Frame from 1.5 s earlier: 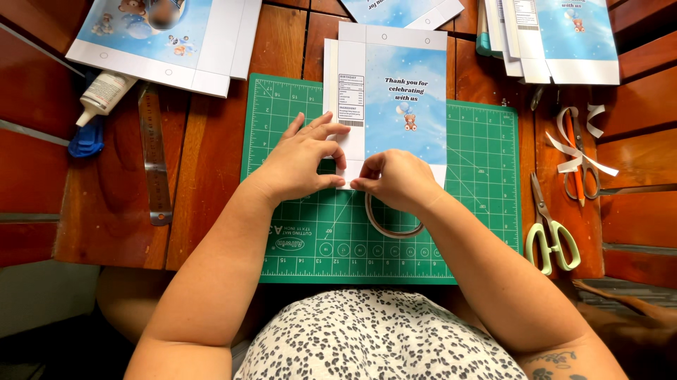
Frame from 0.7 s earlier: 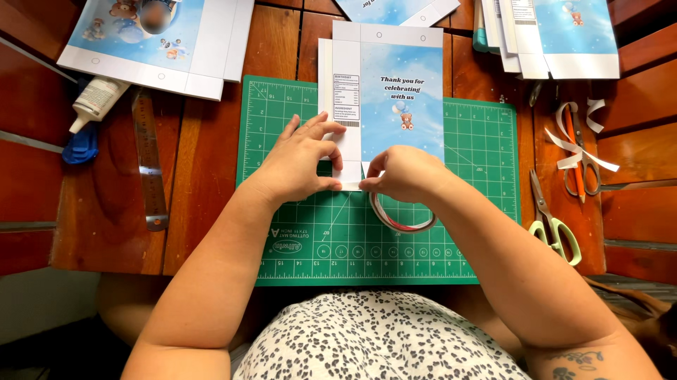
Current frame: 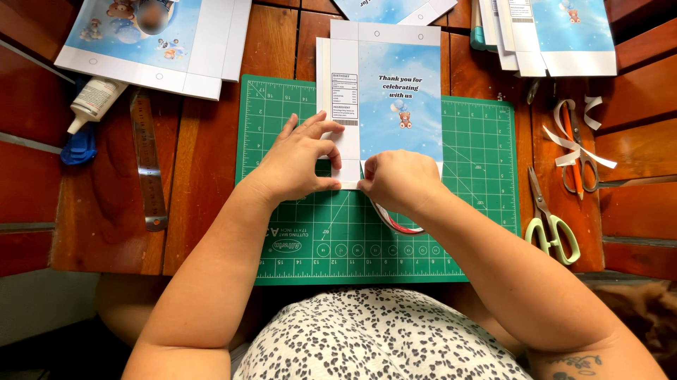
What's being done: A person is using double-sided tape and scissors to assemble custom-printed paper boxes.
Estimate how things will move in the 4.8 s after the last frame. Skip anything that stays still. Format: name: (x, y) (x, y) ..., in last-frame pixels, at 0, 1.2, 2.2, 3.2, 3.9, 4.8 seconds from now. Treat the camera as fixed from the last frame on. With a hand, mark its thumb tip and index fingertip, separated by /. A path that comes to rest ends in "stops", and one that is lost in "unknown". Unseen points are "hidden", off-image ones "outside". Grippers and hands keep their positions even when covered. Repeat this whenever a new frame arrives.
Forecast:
roll of double-sided tape: (402, 214) (401, 216) hidden (399, 151) (395, 151) (402, 152)
green-handled scissors: (545, 216) (545, 216) (545, 216) (548, 216) (445, 241) (402, 227)
left hand: (342, 191)/(336, 173) (359, 188)/(340, 161) (359, 184)/(343, 170) (388, 176)/(385, 174) (383, 178)/(378, 175) (393, 179)/(384, 174)
right hand: (366, 180)/(373, 187) (369, 178)/(375, 193) (384, 184)/(381, 178) (541, 246)/(554, 220) (417, 275)/(439, 227) (384, 263)/(406, 212)

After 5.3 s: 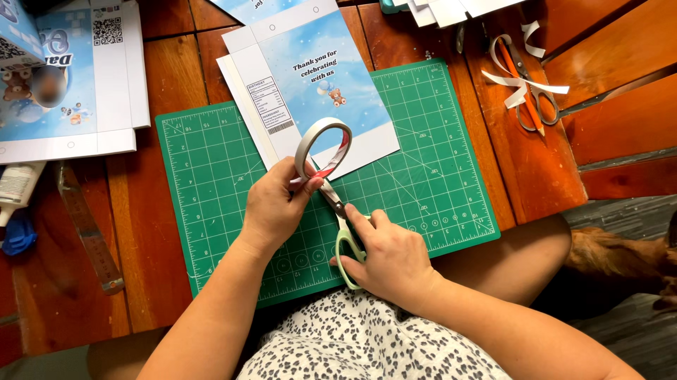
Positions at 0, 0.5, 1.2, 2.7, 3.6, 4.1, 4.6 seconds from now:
roll of double-sided tape: (324, 149) (320, 148) (268, 128) (268, 125) (255, 124) (117, 128) (165, 140)
green-handled scissors: (343, 224) (346, 220) (505, 163) stops
blue printed paper box template: (310, 92) (310, 92) (310, 92) (309, 96) (312, 95) (374, 37) (345, 145)
left hand: (322, 179)/(313, 177) (317, 174)/(310, 173) (276, 157)/(272, 157) (271, 151)/(269, 157) (261, 148)/(261, 151) (157, 153)/(161, 150) (175, 167)/(189, 162)
right hand: (343, 261)/(347, 208) (354, 243)/(348, 207) (513, 175)/(512, 152) (367, 134)/(395, 104) (363, 103)/(381, 91) (436, 115)/(419, 90) (272, 192)/(279, 168)

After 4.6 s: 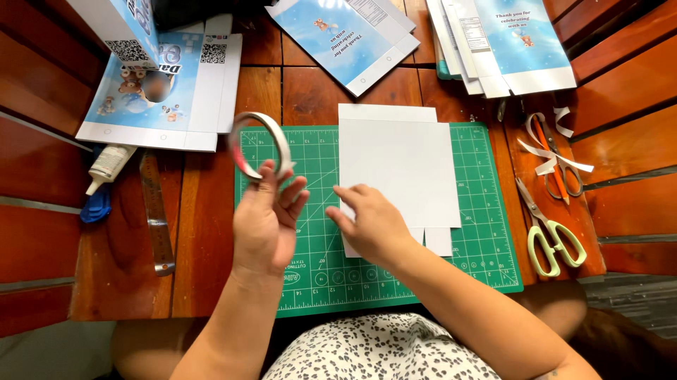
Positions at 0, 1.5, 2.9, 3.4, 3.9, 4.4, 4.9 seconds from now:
roll of double-sided tape: (260, 147) (455, 280) (400, 277) (399, 277) (415, 271) (453, 272) (456, 277)
left hand: (263, 170)/(272, 169) (359, 221)/(362, 203) (351, 255)/(343, 243) stops
right hand: (330, 208)/(336, 189) (448, 283)/(445, 284) (368, 250)/(372, 254) (366, 249)/(372, 252) (387, 240)/(385, 246) (412, 250)/(423, 256) (411, 247)/(422, 255)

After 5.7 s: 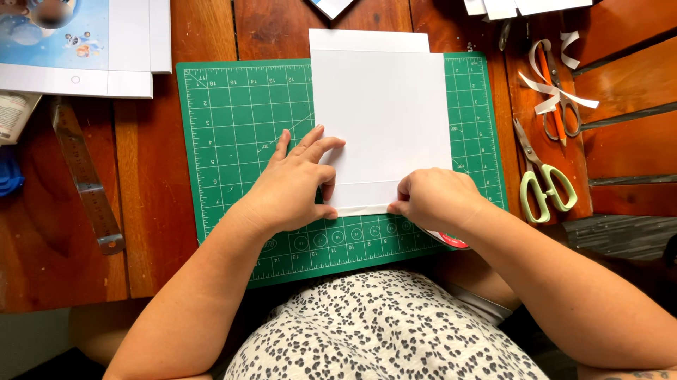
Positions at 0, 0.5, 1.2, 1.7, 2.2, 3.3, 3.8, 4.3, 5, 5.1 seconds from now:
roll of double-sided tape: (449, 235) (448, 236) hidden hidden (450, 203) (447, 141) stops
green-handled scissors: (537, 168) (537, 168) (537, 168) (537, 168) (537, 168) (529, 172) (498, 231) (443, 227) (440, 220) (440, 219)
blue printed paper box template: (381, 121) (380, 122) (377, 121) (376, 121) (376, 121) (376, 96) stops
left hand: (334, 219)/(323, 202) (349, 216)/(332, 197) (396, 211)/(383, 174) (402, 211)/(387, 175) (400, 211)/(387, 181) (433, 172)/(429, 180) (428, 171)/(432, 170) stops
right hand: (396, 203)/(409, 212) (394, 203)/(409, 210) (427, 200)/(447, 218) (427, 204)/(442, 219) (440, 203)/(444, 203) (537, 216)/(548, 185) (499, 264)/(509, 224) (422, 259)/(455, 223) (428, 247)/(450, 216) (429, 245)/(449, 216)

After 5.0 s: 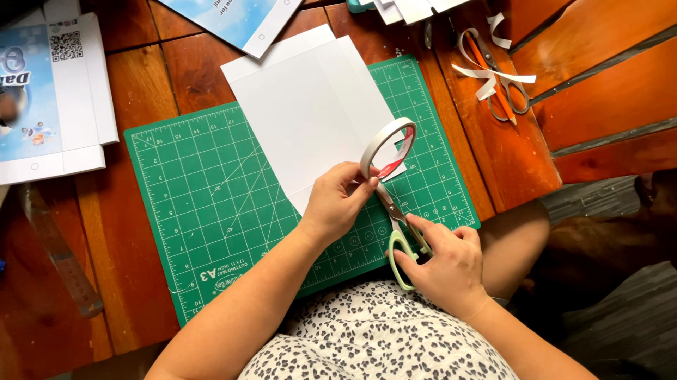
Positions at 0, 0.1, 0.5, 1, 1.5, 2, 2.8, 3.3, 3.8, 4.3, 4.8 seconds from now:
roll of double-sided tape: (388, 149) (389, 149) (367, 132) (286, 132) (280, 140) (286, 141) (211, 141) (218, 143) stops
green-handled scissors: (399, 224) (399, 223) (475, 196) (497, 174) stops
blue printed paper box template: (313, 118) (313, 118) (313, 118) (313, 118) (314, 122) (325, 119) outside outside outside stops
blue printed paper box template: (237, 17) (237, 17) (237, 17) (237, 17) (237, 17) (237, 17) (237, 17) (237, 17) (237, 17) outside outside
left hand: (375, 179)/(380, 175) (377, 179)/(380, 176) (362, 164)/(365, 159) (288, 165)/(296, 161) (283, 171)/(292, 167) (287, 173)/(294, 168) (228, 175)/(236, 167) (233, 178)/(241, 170) stops
right hand: (396, 253)/(411, 218) (398, 250)/(410, 218) (464, 223)/(484, 189) (373, 210)/(366, 188) (373, 192)/(380, 176) (392, 147)/(414, 130) outside outside (273, 60)/(260, 28) (270, 49)/(257, 44) (263, 53)/(260, 51)

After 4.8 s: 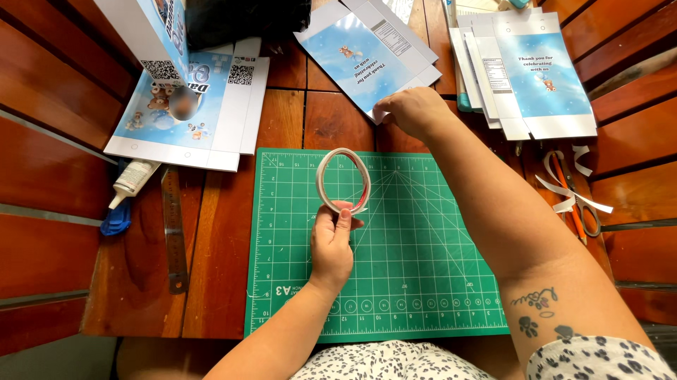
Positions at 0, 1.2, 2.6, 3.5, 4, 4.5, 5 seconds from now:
roll of double-sided tape: (344, 182) (309, 179) (318, 181) (421, 202) (428, 215) (479, 257) (407, 256)
blue printed paper box template: (366, 57) (366, 59) (401, 196) (405, 190) (405, 190) (405, 190) (395, 186)
left hand: (343, 209)/(350, 207) (317, 214)/(326, 206) (321, 215)/(331, 210) (391, 234)/(388, 230) (410, 232)/(405, 232) (358, 211)/(360, 201) (346, 230)/(345, 225)
right hand: (385, 119)/(382, 117) (397, 108)/(406, 108) (407, 252)/(406, 216) (413, 230)/(404, 220) (416, 234)/(409, 227) (461, 255)/(460, 252) (368, 240)/(372, 239)

